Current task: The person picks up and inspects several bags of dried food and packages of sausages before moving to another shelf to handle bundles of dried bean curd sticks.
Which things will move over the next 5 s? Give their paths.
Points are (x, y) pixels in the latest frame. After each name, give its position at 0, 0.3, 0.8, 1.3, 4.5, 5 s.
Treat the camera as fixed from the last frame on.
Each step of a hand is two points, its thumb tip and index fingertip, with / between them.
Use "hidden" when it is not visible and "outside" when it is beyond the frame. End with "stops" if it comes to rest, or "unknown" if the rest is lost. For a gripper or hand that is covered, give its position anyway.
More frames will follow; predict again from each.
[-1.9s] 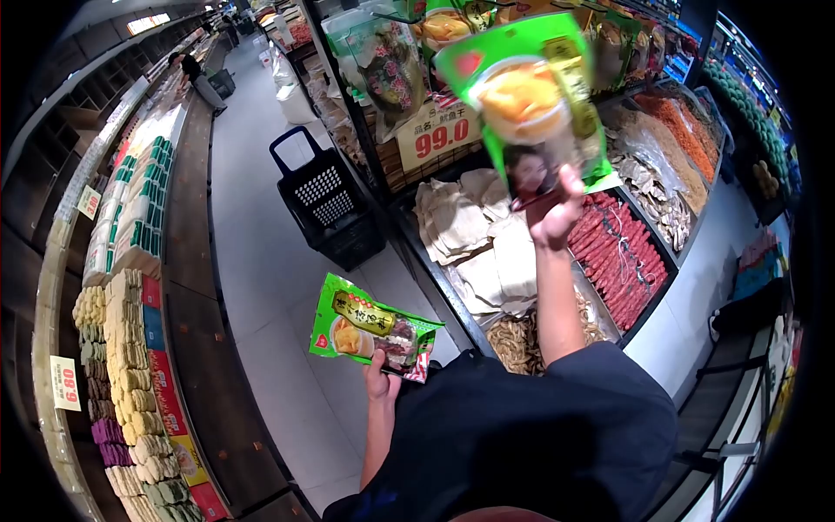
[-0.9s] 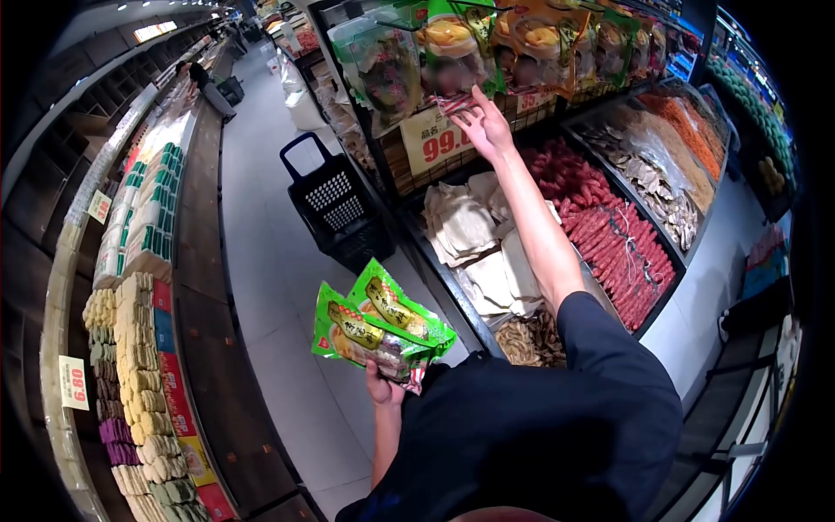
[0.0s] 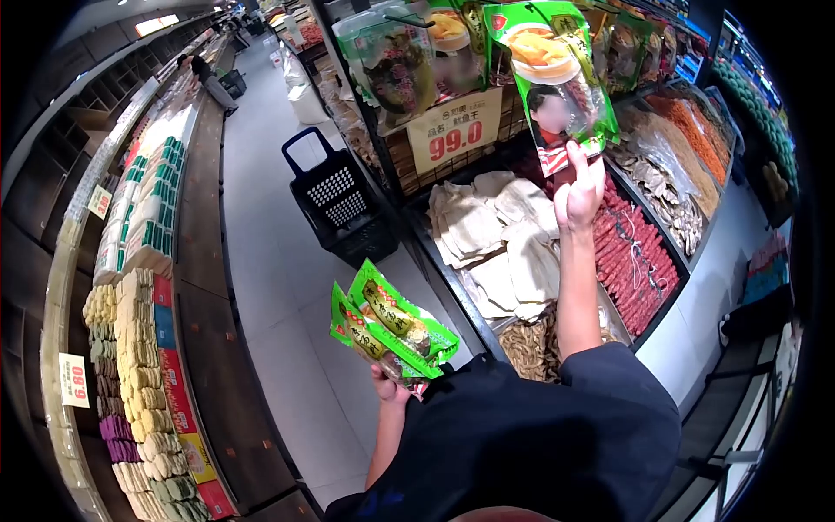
green bag of dried soup mix: (403, 320) (406, 321) (396, 309) (377, 307) hidden hidden
green bag of dried soup mix: (553, 81) (580, 69) (465, 191) (418, 281) hidden hidden
green bag of dried soup mix: (455, 50) (455, 50) (455, 50) (455, 50) (540, 79) (464, 46)
left hand: (368, 371)/(388, 346) (369, 373)/(390, 351) (368, 361)/(389, 333) (356, 357)/(368, 329) unknown
right hand: (574, 143)/(579, 123) (588, 147)/(592, 127) (494, 250)/(493, 226) (441, 330)/(437, 322) (580, 120)/(557, 98) (482, 69)/(464, 76)

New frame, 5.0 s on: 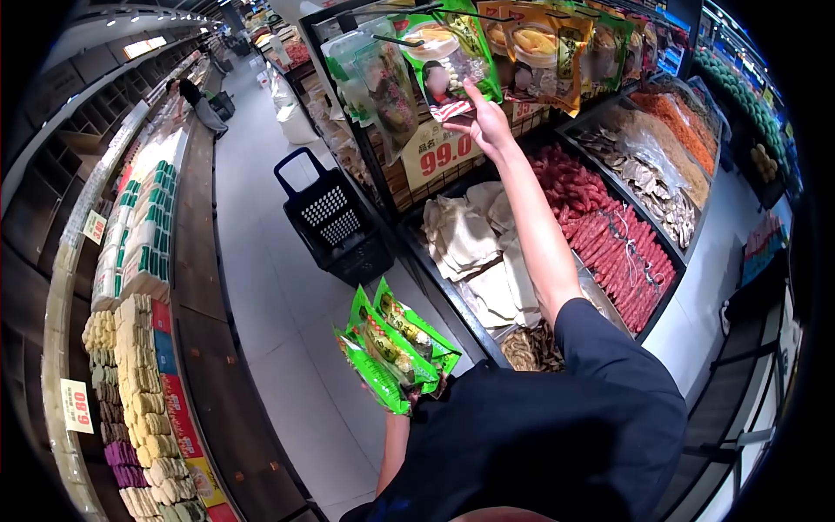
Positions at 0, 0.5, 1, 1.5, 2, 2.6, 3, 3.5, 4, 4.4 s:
green bag of dried soup mix: hidden (377, 362) (392, 365) (388, 349) (385, 349) (382, 350) (391, 346) (407, 341) (402, 343) (399, 343)
green bag of dried soup mix: hidden (394, 333) (426, 337) (424, 327) (417, 326) (417, 330) (418, 314) (472, 185) (523, 88) (515, 88)
green bag of dried soup mix: hidden (420, 314) (435, 276) (540, 92) (519, 91) (452, 62) stops
right hand: (469, 83)/(452, 91) (437, 338)/(424, 320) (470, 319)/(458, 287) (568, 129)/(562, 100) (557, 111)/(546, 94) (485, 78)/(488, 61) (446, 334)/(432, 291) (512, 227)/(511, 183) (558, 130)/(557, 99) (555, 128)/(557, 95)

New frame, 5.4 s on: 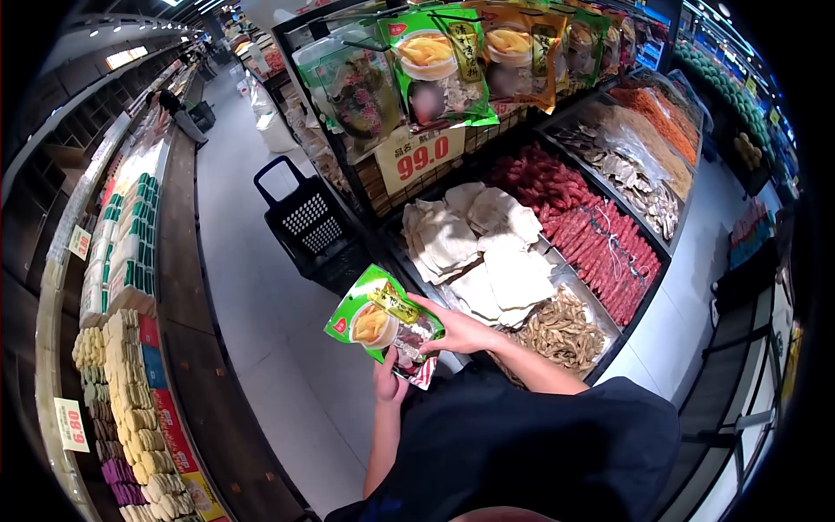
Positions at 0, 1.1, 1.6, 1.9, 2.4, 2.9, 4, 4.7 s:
green bag of dried soup mix: (386, 326) (480, 95) (456, 88) (448, 74) stops
left hand: (390, 350)/(393, 333) (401, 357)/(403, 334) (402, 357)/(406, 334) (400, 358)/(405, 335) (407, 349)/(413, 344) (390, 358)/(396, 367) (433, 469)/(430, 474) (565, 448)/(561, 449)
right hand: (425, 357)/(412, 297) (505, 138)/(523, 90) (482, 125)/(494, 85) (483, 132)/(491, 97) (463, 323)/(447, 316) (457, 361)/(445, 358) (500, 463)/(492, 461) (618, 431)/(616, 430)

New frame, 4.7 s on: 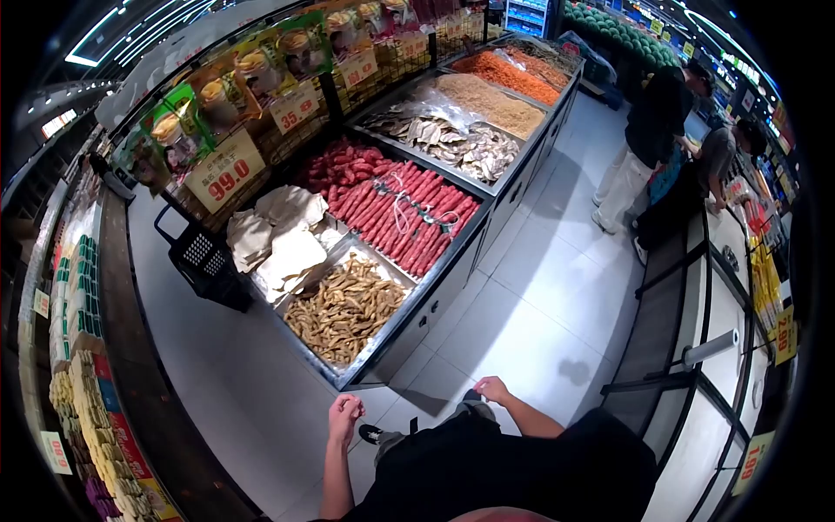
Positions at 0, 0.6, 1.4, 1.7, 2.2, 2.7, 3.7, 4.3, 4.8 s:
red sausage packet: hidden hidden hidden hidden outside outside outside outside (534, 71)
left hand: (356, 402)/(353, 403) (442, 386)/(441, 386) (541, 127)/(541, 130) (528, 87)/(527, 90) (487, 51)/(487, 55) (436, 22)/(438, 30) (418, 14)/(405, 18) (481, 21)/(476, 22) (529, 91)/(528, 94)
right hand: (477, 392)/(474, 391) (555, 363)/(555, 361) (592, 254)/(590, 257) (598, 217)/(595, 220) (583, 172)/(581, 174) (576, 164)/(574, 166) (566, 151)/(564, 153) (558, 128)/(556, 130) (533, 93)/(529, 93)

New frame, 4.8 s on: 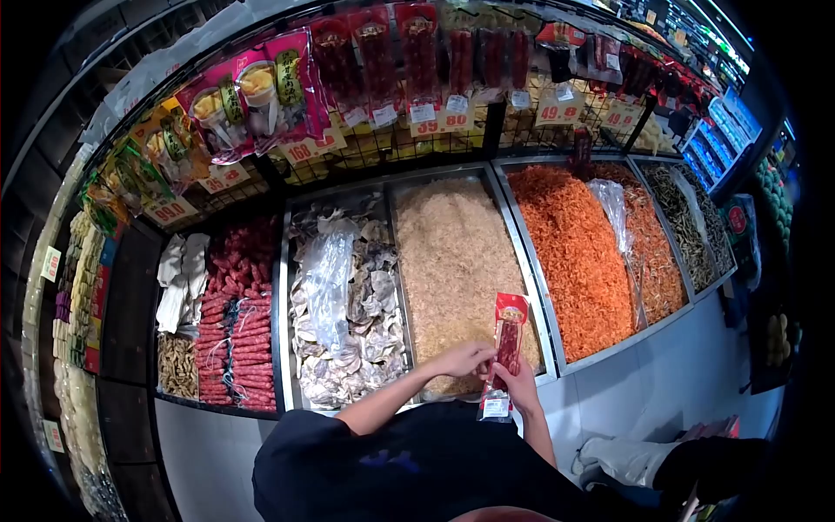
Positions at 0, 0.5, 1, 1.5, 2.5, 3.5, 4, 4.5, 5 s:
red sausage packet: (505, 355) (536, 371) (532, 376) (524, 350) (508, 381) (528, 375) (514, 357) (496, 357) (503, 367)
red sausage packet: (376, 63) (376, 63) (386, 70) (464, 265) hidden hidden hidden hidden hidden
red sausage packet: (420, 60) (420, 60) (420, 60) (420, 60) (420, 60) (429, 72) (482, 296) hidden hidden
left hand: (493, 356)/(499, 352) (384, 83)/(356, 72) (381, 74)/(374, 78) (453, 270)/(446, 271) (440, 194)/(438, 182) (409, 56)/(412, 63) (471, 296)/(467, 304) (478, 354)/(480, 351) (481, 349)/(486, 343)
right hand: (496, 366)/(497, 355) (534, 371)/(531, 367) (531, 376)/(527, 371) (521, 355)/(516, 347) (513, 374)/(519, 358) (534, 369)/(539, 357) (514, 358)/(523, 339) (495, 359)/(512, 341) (505, 363)/(514, 345)

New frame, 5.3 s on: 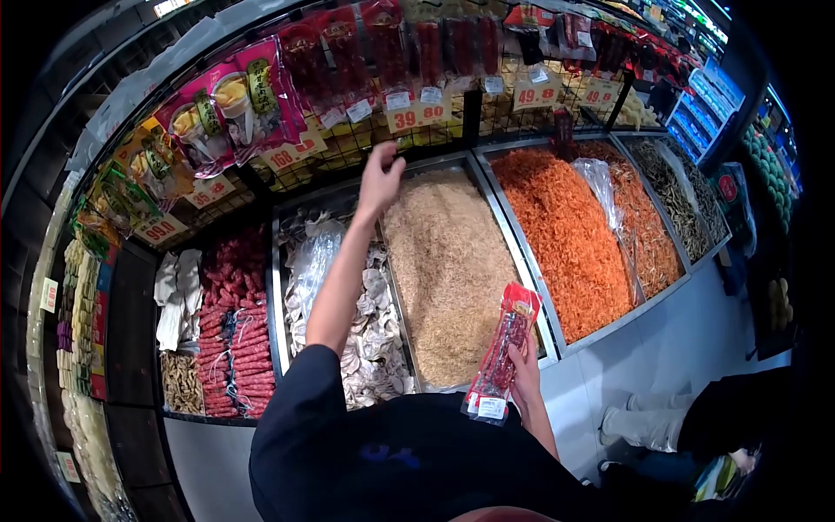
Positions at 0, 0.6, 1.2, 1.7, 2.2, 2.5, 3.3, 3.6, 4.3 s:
red sausage packet: (504, 354) (507, 356) (504, 353) (493, 351) (492, 352) (499, 355) (522, 360) stops
red sausage packet: (347, 61) (348, 43) (506, 7) (513, 287) (523, 291) (526, 299) hidden hidden hidden
red sausage packet: (389, 52) (389, 52) (389, 52) (389, 52) (389, 52) (389, 52) (389, 52) (410, 35) (595, 61)
left hand: (401, 161)/(394, 146) (375, 69)/(352, 68) (399, 143)/(403, 139) (480, 347)/(486, 339) (483, 347)/(489, 335) (481, 348)/(484, 339) (395, 71)/(375, 65) (404, 60)/(388, 62) (397, 85)/(405, 89)
right hand: (511, 349)/(521, 329) (517, 351)/(527, 332) (511, 350)/(522, 330) (492, 350)/(502, 334) (492, 349)/(508, 326) (501, 352)/(509, 332) (533, 356)/(512, 346) stops

